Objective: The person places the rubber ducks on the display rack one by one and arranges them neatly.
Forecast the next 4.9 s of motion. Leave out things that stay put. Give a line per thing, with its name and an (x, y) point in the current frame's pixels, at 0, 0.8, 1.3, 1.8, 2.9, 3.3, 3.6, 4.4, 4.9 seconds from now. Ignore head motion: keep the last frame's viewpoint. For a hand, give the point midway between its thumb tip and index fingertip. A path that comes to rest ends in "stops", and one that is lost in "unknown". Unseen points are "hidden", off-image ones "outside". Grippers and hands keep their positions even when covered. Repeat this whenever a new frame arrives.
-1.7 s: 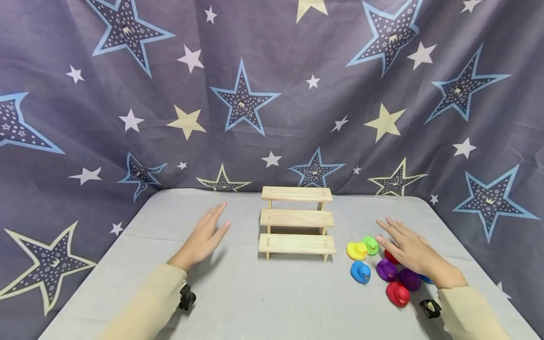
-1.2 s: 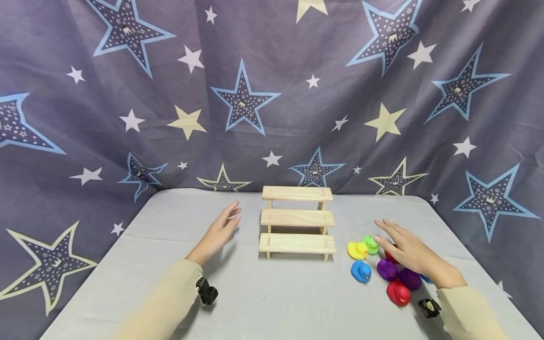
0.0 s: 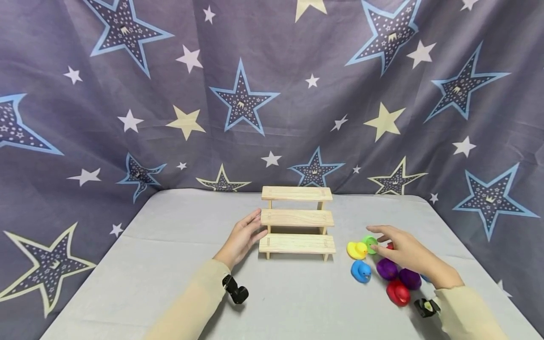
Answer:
green rubber duck: (370, 245) (370, 245) (371, 242) (370, 242) (362, 218) (344, 205) (325, 200) (285, 192) (277, 189)
right hand: (362, 237) (361, 243) (360, 244) (360, 245) (351, 218) (334, 204) (315, 199) (277, 190) (271, 188)

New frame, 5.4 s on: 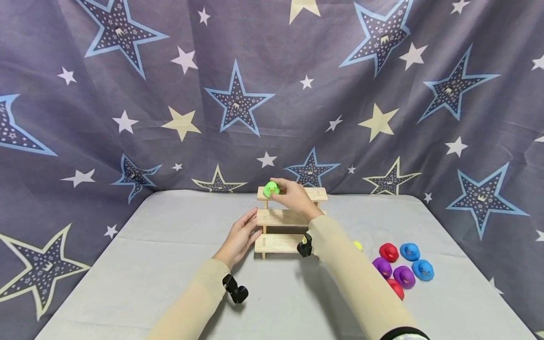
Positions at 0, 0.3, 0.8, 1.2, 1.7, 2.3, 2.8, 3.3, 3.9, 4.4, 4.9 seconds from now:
yellow rubber duck: (358, 246) (358, 246) (358, 246) (358, 246) (358, 246) (358, 246) (351, 249) (350, 249) (351, 242) (348, 226) (337, 213)
right hand: (265, 186) (265, 186) (275, 188) (292, 197) (315, 213) (339, 240) (344, 250) (342, 250) (342, 243) (340, 227) (328, 214)

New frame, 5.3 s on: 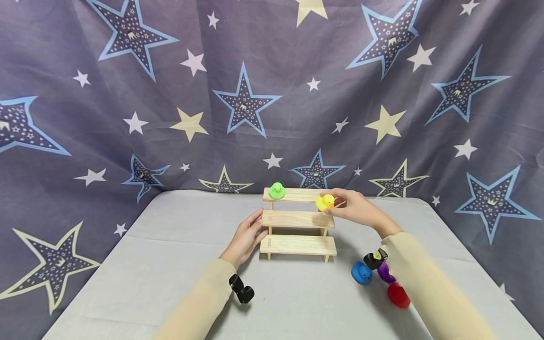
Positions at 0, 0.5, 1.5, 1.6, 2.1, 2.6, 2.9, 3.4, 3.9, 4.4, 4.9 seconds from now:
yellow rubber duck: (325, 202) (307, 194) (298, 192) stops
right hand: (317, 203) (298, 193) (291, 190) (291, 191) (290, 190) (294, 188) (300, 191) (309, 201) (324, 220) (337, 243) (350, 267)

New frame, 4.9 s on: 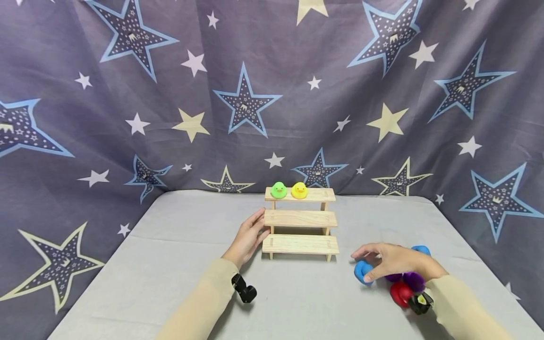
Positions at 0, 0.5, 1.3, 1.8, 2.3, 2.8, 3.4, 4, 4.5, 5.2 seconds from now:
blue rubber duck: (363, 272) (365, 273) (364, 271) (364, 258) (360, 234) (348, 214) (330, 196) (320, 191) stops
right hand: (352, 266) (354, 273) (354, 272) (353, 260) (350, 235) (339, 214) (322, 197) (313, 191) stops

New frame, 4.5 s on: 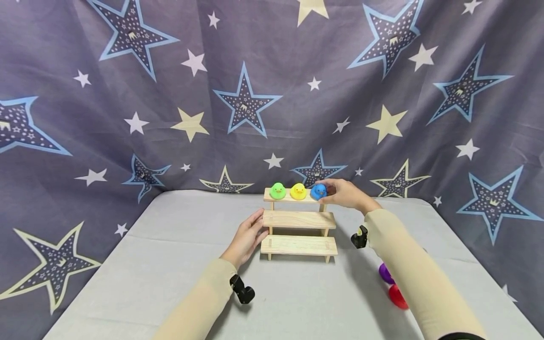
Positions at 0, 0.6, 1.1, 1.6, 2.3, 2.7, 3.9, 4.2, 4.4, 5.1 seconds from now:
red rubber duck: (396, 257) (396, 257) (396, 257) (396, 257) (396, 257) (396, 257) (397, 255) (397, 253) (396, 250) (373, 236)
right hand: (311, 191) (312, 192) (322, 194) (334, 204) (358, 225) (372, 241) (386, 259) (385, 257) (384, 254) (362, 238)

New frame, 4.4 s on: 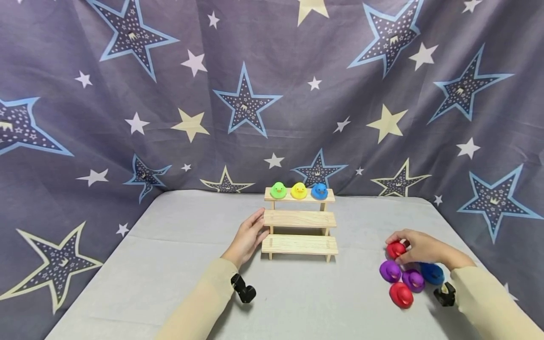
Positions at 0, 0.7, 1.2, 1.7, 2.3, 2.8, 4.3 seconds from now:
red rubber duck: (396, 249) (374, 235) (348, 228) (317, 224) (289, 219) (279, 215) (277, 215)
right hand: (384, 253) (363, 237) (339, 229) (308, 226) (280, 219) (272, 216) (280, 217)

